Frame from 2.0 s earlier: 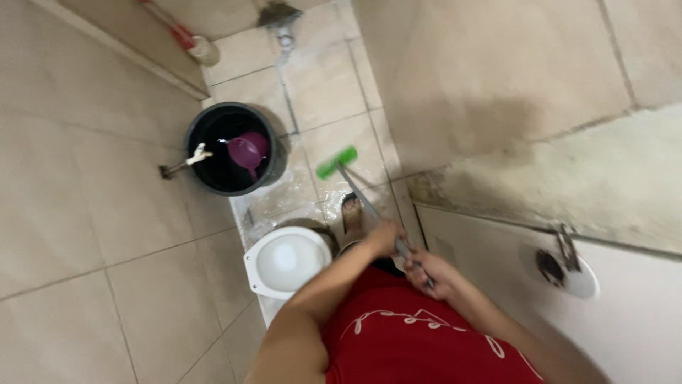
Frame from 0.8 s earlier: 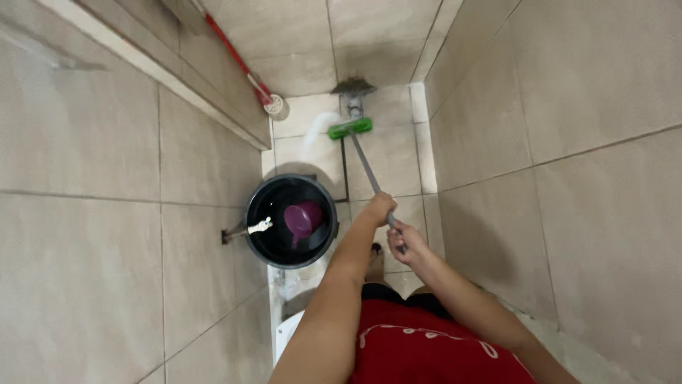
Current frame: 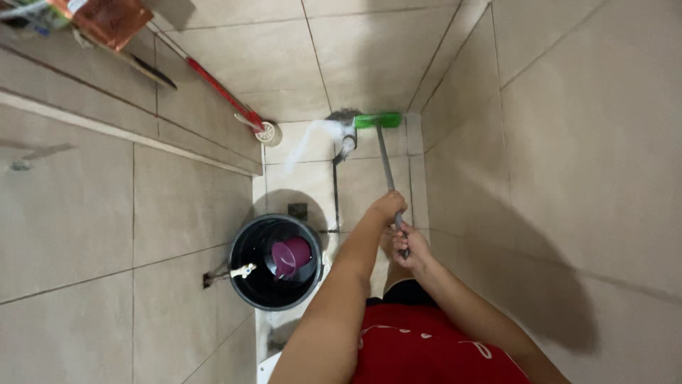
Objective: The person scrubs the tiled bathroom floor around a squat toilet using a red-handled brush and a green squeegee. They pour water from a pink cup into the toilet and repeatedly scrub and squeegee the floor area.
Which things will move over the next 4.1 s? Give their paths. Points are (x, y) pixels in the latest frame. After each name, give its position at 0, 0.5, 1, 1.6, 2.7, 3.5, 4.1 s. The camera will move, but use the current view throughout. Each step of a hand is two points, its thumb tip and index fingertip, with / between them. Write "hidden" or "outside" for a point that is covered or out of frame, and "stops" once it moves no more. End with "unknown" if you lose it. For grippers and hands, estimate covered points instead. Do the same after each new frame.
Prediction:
green floor brush with gray handle: (387, 169) (388, 146) (336, 230) (296, 369) (284, 382) (292, 357) (325, 317)
left hand: (401, 214)/(401, 212) (408, 190)/(402, 183) (374, 226)/(365, 220) (337, 332)/(333, 340) (338, 357)/(337, 354) (345, 330)/(343, 326) (343, 264)/(341, 265)
right hand: (402, 224)/(400, 224) (402, 188)/(404, 195) (358, 227)/(354, 231) (335, 360)/(332, 360) (348, 374)/(339, 363) (358, 346)/(350, 336) (347, 259)/(342, 262)

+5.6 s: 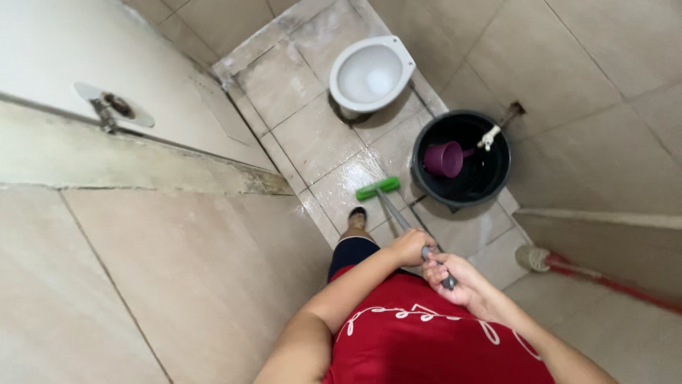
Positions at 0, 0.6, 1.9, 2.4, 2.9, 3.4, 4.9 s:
green floor brush with gray handle: (400, 218) (294, 106) outside outside outside outside outside
left hand: (431, 262)/(429, 255) (333, 145)/(328, 141) outside (336, 6)/(335, 1) (315, 9)/(316, 5) outside outside
right hand: (431, 259)/(435, 265) (333, 145)/(330, 144) outside outside outside outside outside

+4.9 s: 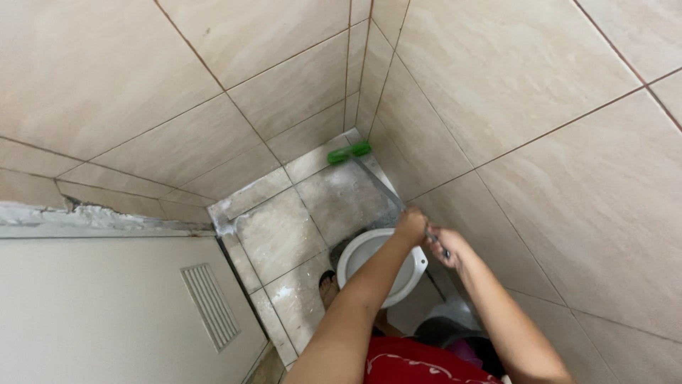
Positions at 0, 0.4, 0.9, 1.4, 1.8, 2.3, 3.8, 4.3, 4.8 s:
green floor brush with gray handle: (382, 187) (379, 160) (379, 195) (400, 183) (391, 161) (381, 165) (283, 240) (233, 270) (232, 258)
left hand: (426, 238)/(425, 226) (433, 197)/(430, 195) (438, 247)/(433, 245) (444, 222)/(447, 217) (431, 202)/(434, 197) (414, 209)/(416, 205) (321, 267)/(322, 262) (271, 290)/(270, 283) (263, 275)/(262, 271)
right hand: (427, 227)/(426, 236) (431, 193)/(429, 198) (444, 254)/(441, 240) (461, 219)/(458, 215) (442, 198)/(439, 201) (424, 203)/(424, 211) (328, 285)/(326, 271) (268, 303)/(271, 299) (265, 299)/(266, 293)

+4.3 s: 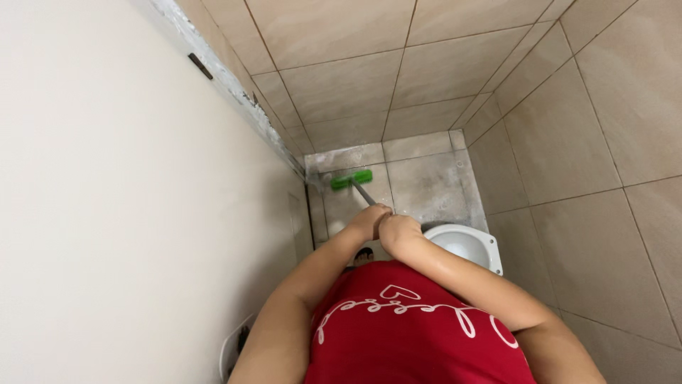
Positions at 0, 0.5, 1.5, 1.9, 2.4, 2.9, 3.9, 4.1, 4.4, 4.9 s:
green floor brush with gray handle: (365, 196) (355, 190) (361, 201) (356, 179) (383, 167) (386, 173) (328, 188) (320, 180) (309, 190) (305, 173)
left hand: (390, 225)/(389, 220) (376, 214)/(375, 211) (388, 243)/(390, 238) (383, 219)/(384, 216) (416, 215)/(415, 217) (414, 225)/(413, 226) (354, 231)/(358, 228) (344, 222)/(352, 217) (322, 215)/(327, 210) (323, 192)/(323, 190)
right hand: (391, 232)/(391, 231) (372, 234)/(373, 231) (394, 269)/(394, 254) (381, 249)/(383, 246) (413, 229)/(413, 209) (413, 232)/(414, 230) (355, 261)/(356, 235) (340, 244)/(341, 227) (317, 249)/(320, 235) (312, 195)/(309, 200)

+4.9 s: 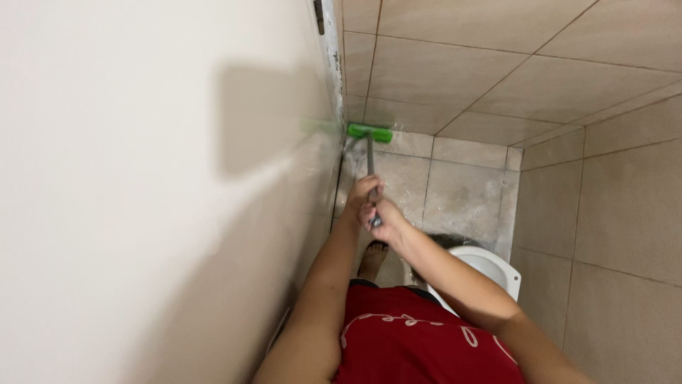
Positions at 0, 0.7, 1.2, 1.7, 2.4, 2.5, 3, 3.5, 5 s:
green floor brush with gray handle: (371, 164) (364, 183) (374, 176) (362, 180) (370, 186) (370, 185) (370, 190) (375, 201) (373, 232)
left hand: (382, 190)/(381, 188) (373, 213)/(370, 211) (384, 204)/(385, 203) (371, 214)/(374, 205) (383, 224)/(381, 216) (380, 215)/(379, 214) (381, 216)/(382, 216) (386, 226)/(387, 225) (389, 259)/(390, 264)
right hand: (372, 192)/(368, 198) (357, 221)/(359, 226) (368, 219)/(367, 223) (350, 219)/(353, 224) (362, 231)/(362, 235) (362, 235)/(363, 240) (364, 236)/(365, 242) (372, 244)/(372, 252) (377, 282)/(381, 289)

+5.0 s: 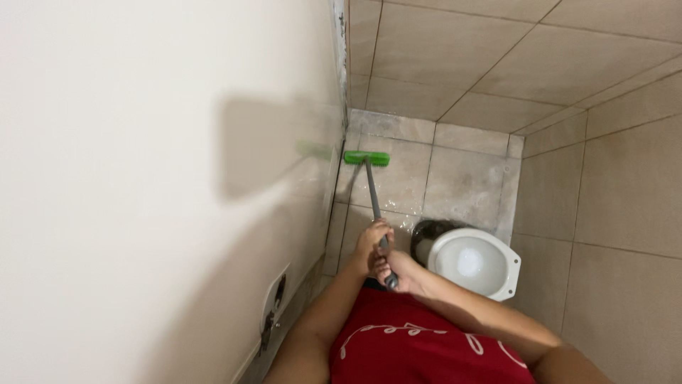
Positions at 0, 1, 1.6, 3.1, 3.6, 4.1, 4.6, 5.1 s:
green floor brush with gray handle: (374, 199) (374, 146) (373, 147) (403, 158) (382, 172) (377, 265) (371, 215) (361, 268)
left hand: (389, 227)/(390, 233) (385, 173)/(384, 173) (378, 179)/(377, 174) (406, 188)/(409, 190) (392, 207)/(394, 205) (392, 298)/(392, 294) (386, 246)/(386, 244) (379, 297)/(378, 297)
right hand: (377, 247)/(380, 254) (368, 182)/(370, 189) (360, 184)/(360, 191) (382, 197)/(381, 201) (372, 224)/(372, 230) (379, 318)/(383, 329) (369, 259)/(369, 269) (373, 312)/(370, 323)

